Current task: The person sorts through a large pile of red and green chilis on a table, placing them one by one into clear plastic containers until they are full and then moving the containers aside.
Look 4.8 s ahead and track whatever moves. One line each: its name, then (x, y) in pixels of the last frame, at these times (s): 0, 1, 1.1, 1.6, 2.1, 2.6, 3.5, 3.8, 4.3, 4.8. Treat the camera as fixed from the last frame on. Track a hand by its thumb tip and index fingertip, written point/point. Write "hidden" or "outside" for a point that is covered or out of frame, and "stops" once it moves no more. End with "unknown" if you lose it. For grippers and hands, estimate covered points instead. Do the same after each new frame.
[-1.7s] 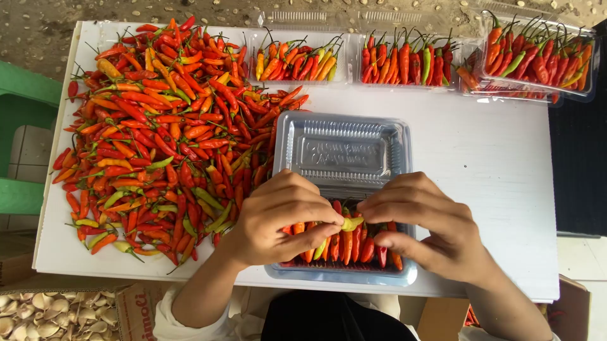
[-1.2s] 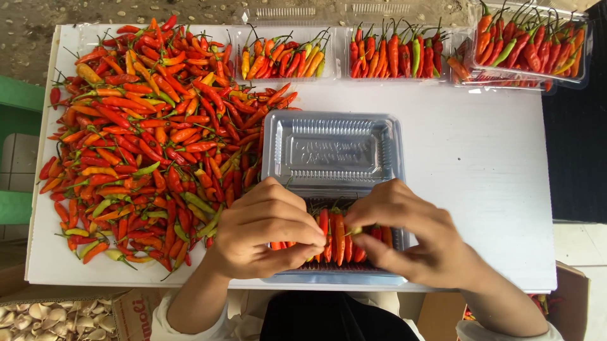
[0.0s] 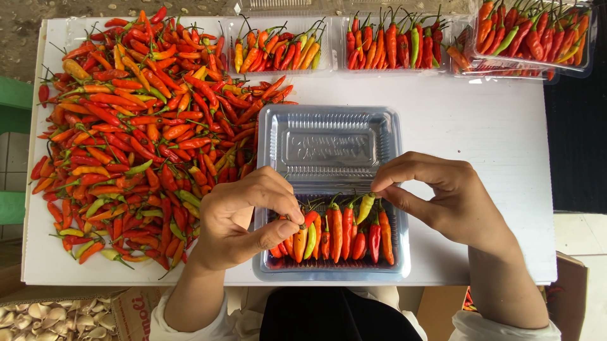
slender red chili: (310, 219) (311, 218) (311, 218) (315, 220) (322, 219) (325, 227) (330, 227) (330, 233) stops
left hand: (294, 224)/(297, 220) (295, 225)/(298, 220) (296, 225)/(299, 220) (302, 225)/(303, 221) (316, 210)/(318, 202) (317, 203)/(323, 198) (322, 209)/(334, 201) (325, 212)/(337, 203) (322, 210)/(332, 201) (324, 209)/(332, 200)
right hand: (385, 193)/(374, 190) (375, 204)/(361, 192) (375, 206)/(359, 193) (374, 210)/(357, 195) (373, 198)/(360, 191) (371, 199)/(357, 192) (370, 205)/(350, 188) (363, 216)/(352, 205) (386, 181)/(374, 171) (360, 244)/(354, 231)

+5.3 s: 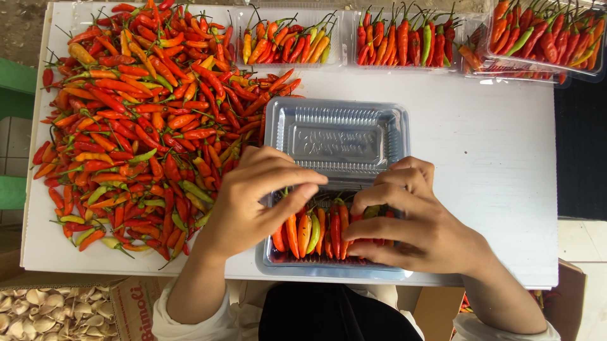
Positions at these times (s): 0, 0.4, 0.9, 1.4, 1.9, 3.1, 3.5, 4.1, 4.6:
wrinkled red chili: hidden hidden hidden hidden hidden (205, 150) (214, 170) (252, 233) (321, 243)
short red chili: hidden hidden hidden hidden hidden hidden (235, 157) (382, 186) (383, 209)
left hand: (316, 188)/(323, 181) (281, 176)/(304, 175) (196, 128)/(235, 133) (97, 111)/(102, 94) (215, 124)/(214, 117) (221, 143)/(218, 139) (200, 143)/(207, 143) (239, 198)/(246, 196) (325, 217)/(323, 212)
right hand: (353, 253)/(348, 236) (394, 182)/(392, 178) (402, 158)/(395, 156) (406, 147)/(403, 146) (245, 181)/(251, 165) (226, 142)/(234, 140) (241, 132)/(240, 126) (419, 169)/(414, 161) (417, 195)/(412, 190)

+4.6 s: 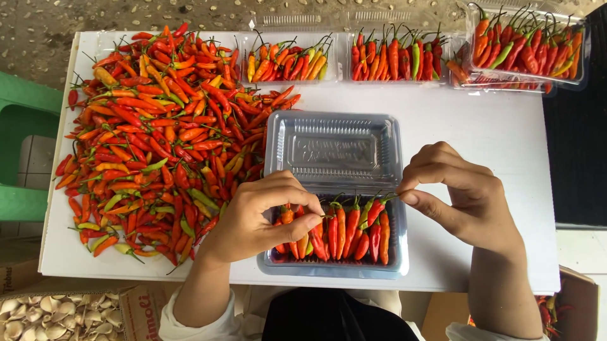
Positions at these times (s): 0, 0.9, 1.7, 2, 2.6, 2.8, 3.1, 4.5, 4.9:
short red chili: (375, 211) (369, 217) (355, 244) stops
left hand: (320, 218)/(318, 214) (326, 209)/(332, 199) (289, 185)/(290, 183) (275, 174)/(278, 175) (276, 173)/(279, 174) (275, 173)/(278, 174) (273, 177)/(278, 177) (288, 194)/(287, 177) (288, 205)/(290, 186)
right hand: (406, 197)/(401, 193) (397, 204)/(392, 198) (370, 231)/(366, 225) (371, 232)/(363, 223) (372, 232)/(366, 224) (372, 233)/(365, 227) (373, 234)/(365, 227) (378, 218)/(369, 210) (373, 228)/(366, 216)

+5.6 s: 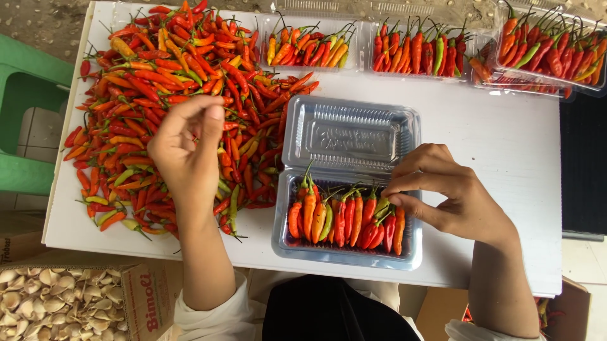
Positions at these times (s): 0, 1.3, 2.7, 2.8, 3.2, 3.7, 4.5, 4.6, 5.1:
orange-red chili: hidden (223, 126) (224, 119) (239, 129) (291, 189) (310, 199) stops
plump orange chili: hidden hidden (265, 106) (290, 111) (377, 187) (399, 207) (409, 219) (411, 224) (408, 231)
left hand: (219, 110)/(219, 101) (200, 134)/(202, 128) (200, 115)/(201, 110) (211, 119)/(213, 114) (277, 166)/(280, 170) (306, 198)/(303, 197) (307, 200)/(305, 196) (307, 200)/(308, 196) (309, 200)/(312, 194)
right hand: (394, 205)/(387, 197) (264, 125)/(264, 121) (267, 100)/(262, 91) (296, 101)/(293, 92) (397, 182)/(390, 170) (417, 201)/(411, 191) (425, 215)/(413, 205) (426, 217)/(416, 212) (419, 220)/(408, 213)

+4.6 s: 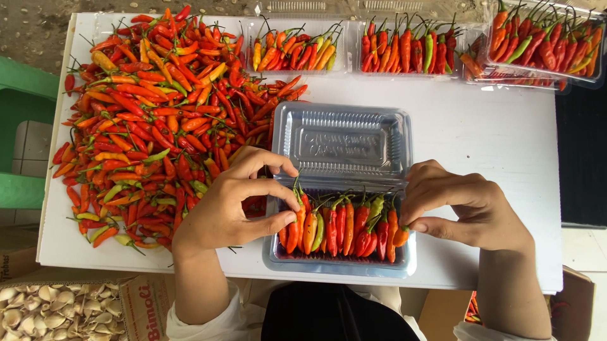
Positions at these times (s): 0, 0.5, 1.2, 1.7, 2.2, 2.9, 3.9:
orange-red chili: (300, 214) (300, 212) (300, 213) (300, 212) (300, 212) (300, 212) (294, 227)
left hand: (294, 216)/(295, 211) (296, 215)/(299, 209) (295, 216)/(298, 209) (296, 216)/(299, 210) (294, 216)/(297, 209) (296, 216)/(297, 209) (185, 156)/(189, 155)
right hand: (415, 229)/(405, 223) (410, 230)/(398, 223) (403, 226)/(390, 210) (400, 246)/(387, 223) (406, 222)/(395, 230) (402, 252)/(397, 233) (406, 231)/(396, 212)

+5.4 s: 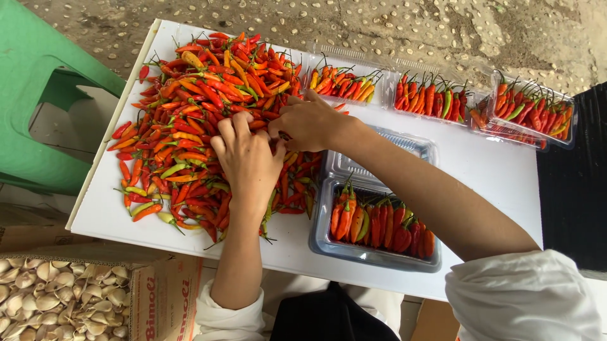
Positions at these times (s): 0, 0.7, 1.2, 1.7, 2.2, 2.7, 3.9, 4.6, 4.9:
long orange chili: hidden hidden (323, 158) (404, 211) (408, 219) (402, 216) (393, 215) (401, 211) hidden
small red chili: hidden hidden (289, 143) (314, 163) (355, 185) (383, 210) (384, 215) (400, 212) (415, 221)
left hand: (278, 146)/(267, 148) (268, 136)/(263, 134) (286, 130)/(290, 124) (309, 143)/(312, 145) (360, 169)/(364, 157) (381, 203)/(385, 203) (384, 198)/(385, 195) (395, 204)/(398, 202) (406, 207)/(413, 208)
right hand: (286, 149)/(278, 139) (290, 147)/(286, 146) (347, 152)/(339, 147) (425, 194)/(412, 185) (424, 206)/(412, 194) (414, 198)/(398, 188) (397, 230)/(388, 211) (419, 214)/(412, 205) (426, 208)/(412, 200)

